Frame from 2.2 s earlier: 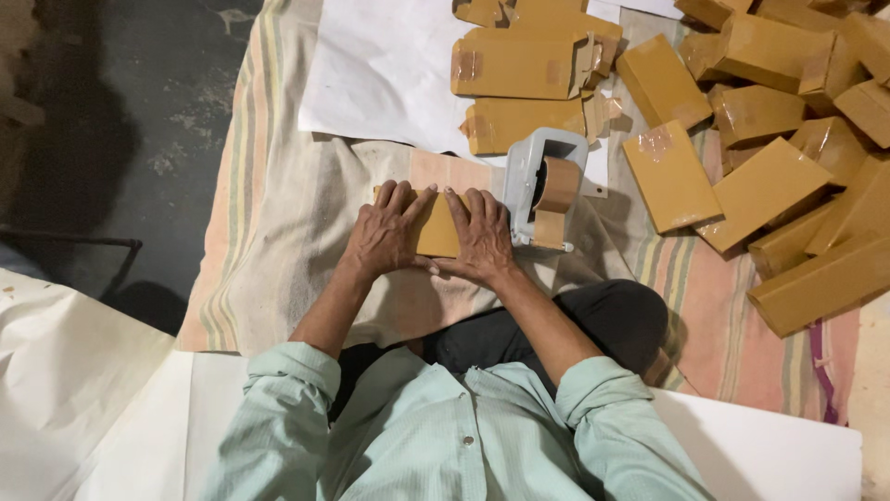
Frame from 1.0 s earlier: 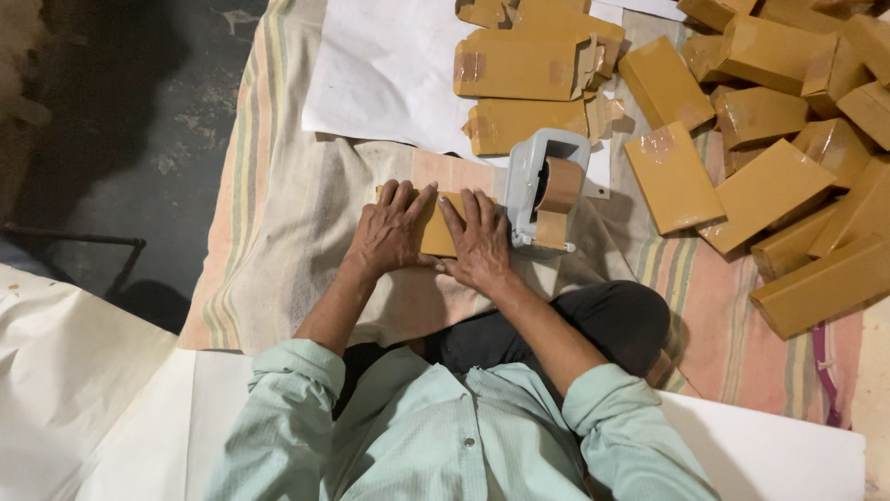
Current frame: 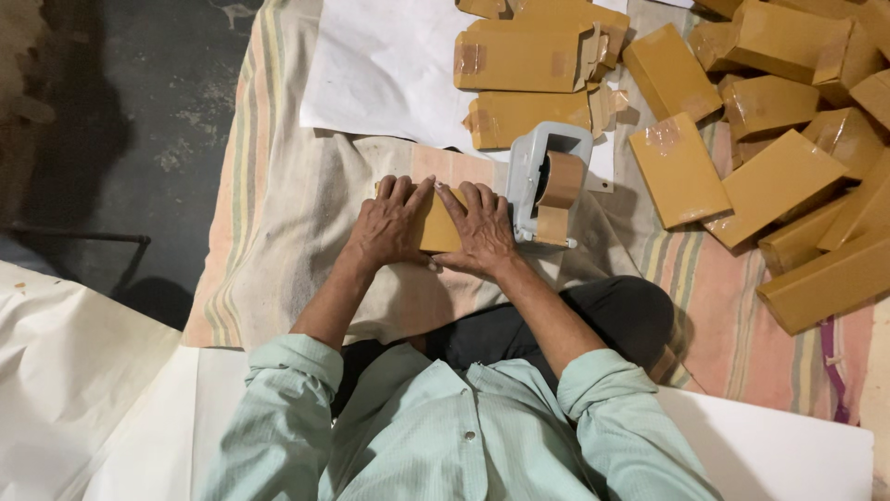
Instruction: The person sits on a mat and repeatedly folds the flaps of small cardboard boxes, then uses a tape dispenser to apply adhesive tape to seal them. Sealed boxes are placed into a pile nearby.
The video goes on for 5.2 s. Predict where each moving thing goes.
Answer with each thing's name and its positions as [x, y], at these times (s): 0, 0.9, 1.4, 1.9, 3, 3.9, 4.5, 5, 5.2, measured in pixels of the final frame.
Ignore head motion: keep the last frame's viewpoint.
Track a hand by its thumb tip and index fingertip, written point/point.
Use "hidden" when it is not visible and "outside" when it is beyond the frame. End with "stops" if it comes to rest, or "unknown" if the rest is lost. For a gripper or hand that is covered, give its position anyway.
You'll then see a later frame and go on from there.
closed brown cardboard box: [439, 220] [439, 218] [439, 219] [439, 220] [437, 214] [439, 219] [456, 246] [460, 269] [466, 287]
left hand: [431, 275]/[430, 178] [444, 269]/[427, 177] [441, 274]/[429, 177] [441, 277]/[428, 179] [432, 273]/[427, 176] [435, 273]/[425, 183] [447, 286]/[410, 217] [410, 247]/[405, 245] [421, 251]/[419, 244]
right hand: [438, 265]/[441, 186] [431, 261]/[446, 187] [428, 266]/[444, 188] [430, 263]/[442, 186] [434, 261]/[440, 188] [433, 266]/[441, 188] [493, 227]/[504, 205] [513, 255]/[530, 218] [518, 303]/[511, 284]

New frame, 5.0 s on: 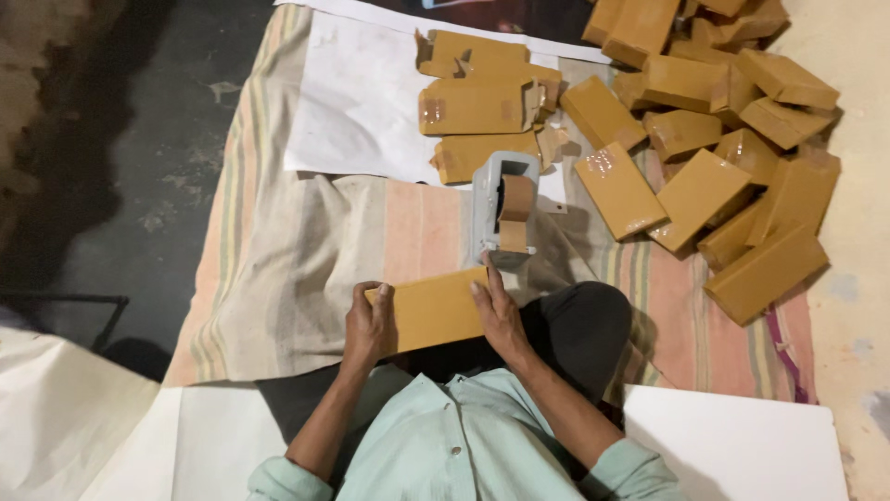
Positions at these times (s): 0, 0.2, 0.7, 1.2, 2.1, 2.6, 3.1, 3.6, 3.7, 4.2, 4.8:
closed brown cardboard box: [434, 310] [441, 325] [592, 279] [644, 174] stops
brown cardboard box with open flaps: [487, 153] [487, 153] [487, 153] [487, 153] [487, 153] [487, 153] [492, 159] [438, 50] [416, 91] [421, 290] [413, 291]
left hand: [384, 288]/[380, 289] [393, 290]/[392, 286] [413, 324]/[410, 318] [413, 330]/[409, 329] [401, 193]/[391, 190] [440, 179]/[416, 173] [449, 201]/[444, 199] [394, 176]/[390, 174] [397, 229]/[395, 223] [380, 307]/[373, 295] [430, 274]/[382, 254]
right hand: [476, 288]/[488, 256] [482, 329]/[477, 315] [648, 297]/[637, 286] [679, 223]/[660, 234] [407, 295]/[409, 253] [399, 294]/[406, 248] [402, 288]/[408, 247] [410, 283]/[411, 247] [414, 282]/[418, 249] [441, 297]/[441, 280] [431, 287]/[424, 273]

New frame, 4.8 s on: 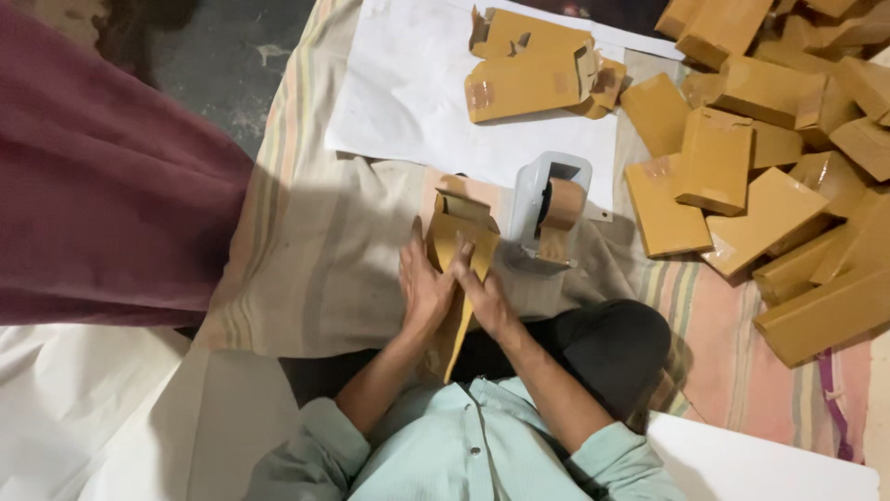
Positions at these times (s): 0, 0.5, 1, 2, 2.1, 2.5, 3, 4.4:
brown cardboard box with open flaps: [456, 278] [444, 273] [439, 268] [439, 276] [439, 280] [439, 281] [442, 280] [451, 283]
left hand: [464, 253]/[415, 225] [445, 233]/[419, 204] [446, 236]/[416, 205] [457, 234]/[434, 226] [459, 234]/[446, 213] [451, 230]/[432, 217] [446, 223]/[434, 242] [454, 232]/[455, 223]
right hand: [464, 267]/[457, 251] [469, 248]/[492, 210] [465, 250]/[484, 215] [464, 254]/[477, 230] [465, 253]/[473, 234] [470, 245]/[479, 235] [491, 211]/[478, 209] [464, 240]/[469, 239]

